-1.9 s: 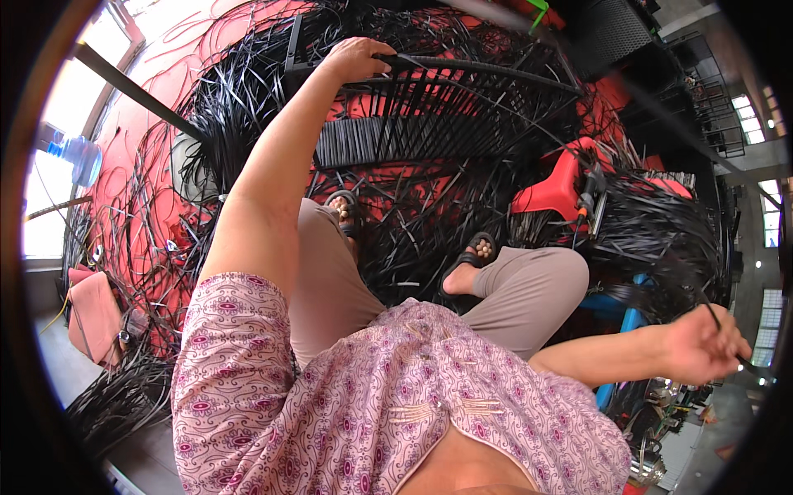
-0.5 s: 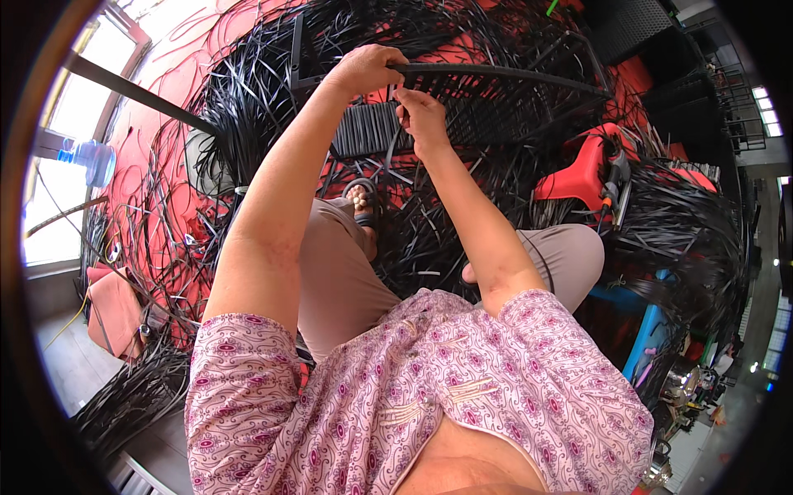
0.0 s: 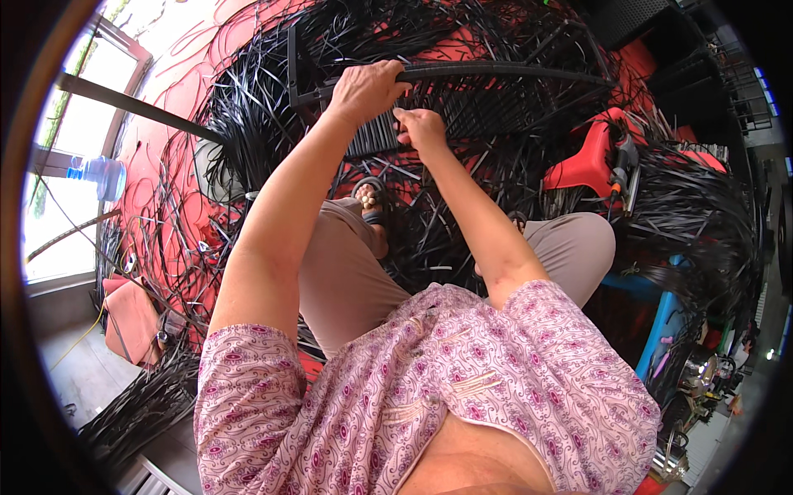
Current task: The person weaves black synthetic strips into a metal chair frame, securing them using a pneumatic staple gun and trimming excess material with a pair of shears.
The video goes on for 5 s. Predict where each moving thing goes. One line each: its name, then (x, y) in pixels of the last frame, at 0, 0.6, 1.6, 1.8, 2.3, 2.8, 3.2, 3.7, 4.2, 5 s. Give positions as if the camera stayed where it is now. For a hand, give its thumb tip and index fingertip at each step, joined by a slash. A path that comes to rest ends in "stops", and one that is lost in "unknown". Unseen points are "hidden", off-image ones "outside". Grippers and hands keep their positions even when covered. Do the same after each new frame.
black woven metal chair frame: (452, 104) (448, 103) (448, 98) (446, 97) (448, 95) (452, 100) (450, 97) (451, 100) (466, 120) (462, 114)
long black synthetic strip: (399, 121) (402, 85) (623, 105) (584, 102) (501, 218) (394, 78) (395, 78) (394, 94) (388, 129) (398, 102)
left hand: (409, 86)/(395, 75) (412, 110)/(401, 93) (399, 69)/(394, 51) (400, 64)/(394, 46) (403, 58)/(402, 44) (388, 70)/(398, 55) (390, 70)/(400, 56) (399, 83)/(398, 71) (414, 100)/(405, 128) (412, 104)/(406, 109)
right hand: (403, 106)/(403, 114) (390, 102)/(390, 101) (745, 186)/(749, 150) (767, 269)/(771, 249) (501, 220)/(508, 218) (393, 78)/(389, 84) (385, 86)/(382, 95) (391, 89)/(389, 98) (390, 110)/(388, 116) (375, 112)/(376, 108)

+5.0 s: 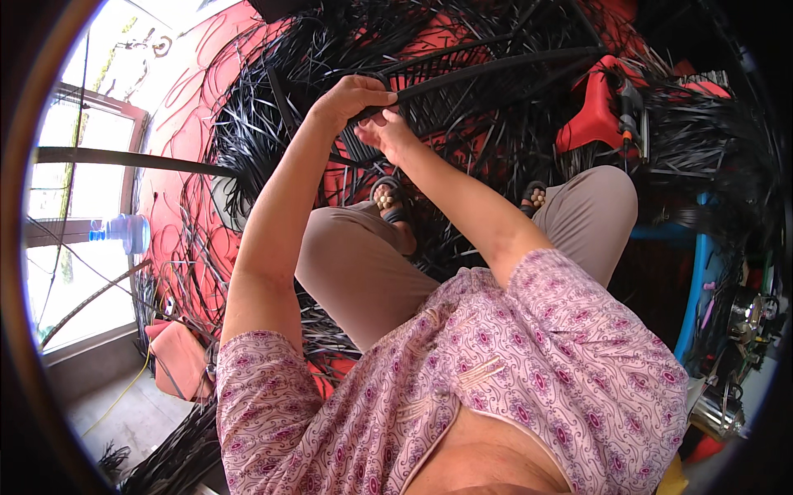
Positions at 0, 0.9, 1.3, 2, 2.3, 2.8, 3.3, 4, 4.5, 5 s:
black woven metal chair frame: (446, 94) (419, 91) (419, 87) (419, 72) (415, 69) (416, 50) (432, 51) (479, 77) stops
long black synthetic strip: (384, 99) (365, 53) (362, 43) (506, 95) (568, 133) (514, 149) (578, 114) (620, 157) (669, 219) (670, 229)
left hand: (395, 97)/(391, 103) (375, 85)/(377, 83) (372, 79)/(367, 68) (357, 48)/(357, 34) (353, 44)/(354, 32) (344, 19)/(343, 8) (344, 24)/(343, 13) (395, 50)/(386, 39) stops
right hand: (366, 114)/(367, 110) (361, 57)/(364, 59) (355, 44)/(357, 46) unknown

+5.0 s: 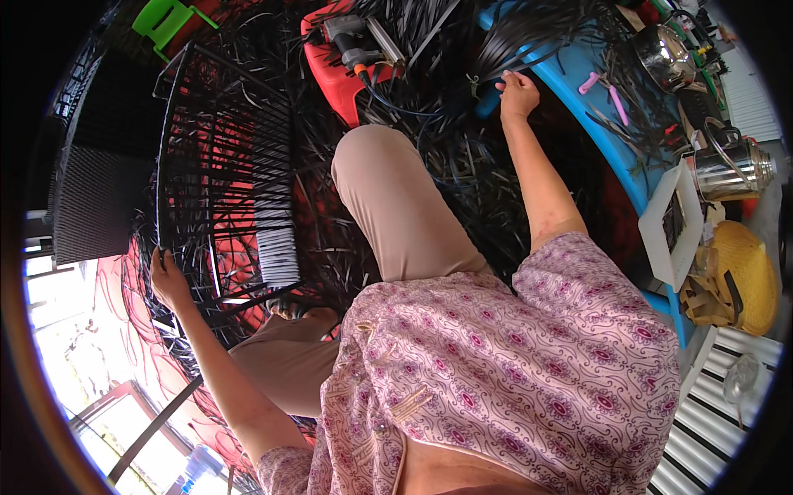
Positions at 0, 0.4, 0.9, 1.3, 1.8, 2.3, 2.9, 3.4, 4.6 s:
black woven metal chair frame: (226, 183) (216, 196) (213, 210) (196, 221) (187, 226) (189, 225) (189, 228) (186, 243) (195, 225)
long black synthetic strip: (498, 80) (492, 41) (165, 318) (150, 248) (212, 252) (222, 257) (214, 278) (143, 168) (166, 251)
left hand: (164, 251)/(156, 247) (167, 249)/(159, 247) (162, 248)/(156, 243) (156, 250)/(150, 245) (160, 252)/(152, 246) (146, 248)/(157, 258) (137, 254)/(156, 254) (156, 243)/(156, 248) (156, 260)/(154, 250)
right hand: (505, 71)/(508, 72) (494, 46)/(509, 33) (183, 322)/(157, 328) (158, 263)/(167, 261) (220, 246)/(228, 254) (228, 262)/(231, 261) (179, 259)/(181, 263) (131, 131)/(131, 137) (167, 250)/(175, 256)

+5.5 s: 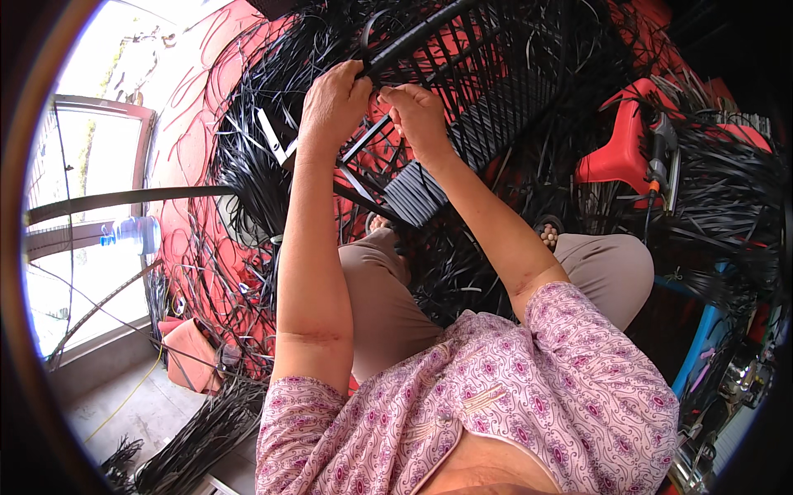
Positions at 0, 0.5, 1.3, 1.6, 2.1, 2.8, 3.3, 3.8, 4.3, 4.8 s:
long black synthetic strip: (374, 87) (375, 79) (354, 37) (360, 32) (361, 35) (363, 36) (364, 35) stops
gray pneumatic staple gun: (663, 148) (663, 148) (662, 139) (662, 140) (706, 99) (436, 115) (439, 107) (434, 110) (518, 82) (665, 144)
left hand: (365, 78)/(359, 66) (363, 77)/(355, 68) (352, 77)/(343, 66) (363, 76)/(353, 66) (363, 76)/(353, 66) (364, 76)/(355, 65) (362, 76)/(353, 73) (363, 84)/(355, 65) (377, 82)/(354, 63) (383, 77)/(359, 79)
right hand: (386, 91)/(382, 105) (385, 91)/(382, 101) (648, 142)/(662, 142) (654, 147)/(664, 148) (683, 101)/(690, 92) (434, 150)/(439, 131) (435, 145)/(439, 127) (430, 150)/(432, 128) (510, 107)/(515, 101) (661, 155)/(673, 138)

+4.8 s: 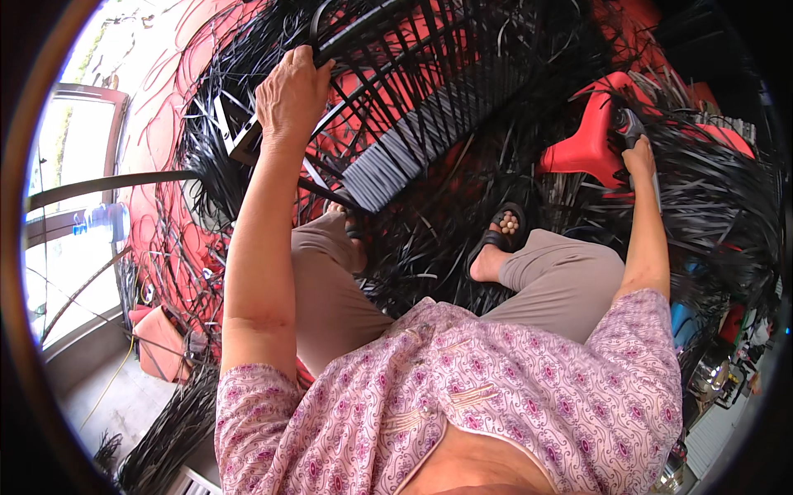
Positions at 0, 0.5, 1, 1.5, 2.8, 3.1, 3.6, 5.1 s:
black woven metal chair frame: (396, 93) (398, 94) (368, 108) (386, 105) (369, 86) (356, 99) (363, 105) (370, 108)
long black synthetic strip: (317, 20) (341, 33) (326, 46) (272, 52) (386, 112) (380, 136) (392, 157) (382, 141)
left hand: (329, 62)/(305, 65) (343, 76)/(320, 72) (336, 88)/(315, 78) (345, 77)/(318, 62) (275, 26)/(265, 11) (302, 61)/(292, 65) (354, 108)/(359, 114) (372, 151)/(365, 137)
right hand: (629, 148)/(643, 132) outside (286, 66)/(289, 68) unknown

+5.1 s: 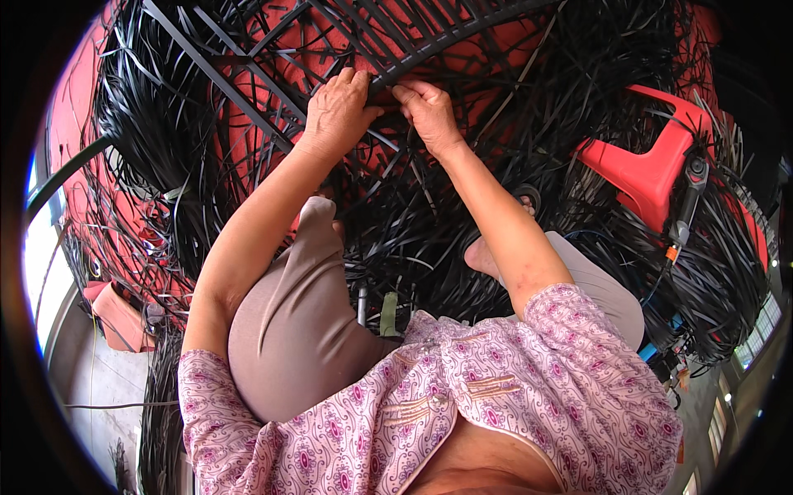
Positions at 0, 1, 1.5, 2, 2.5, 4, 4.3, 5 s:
black woven metal chair frame: (384, 31) (504, 86) (414, 79) (423, 21) (442, 22) outside (408, 16) (403, 61)
long black synthetic strip: (394, 87) (568, 201) hidden (408, 167) (421, 111) (445, 21) (448, 16) (366, 66)
left hand: (377, 101)/(367, 76) (269, 87)/(257, 2) (368, 178)/outside (353, 137)/outside (314, 141)/outside unknown
right hand: (397, 89)/(390, 87) (599, 238)/(513, 191) unknown

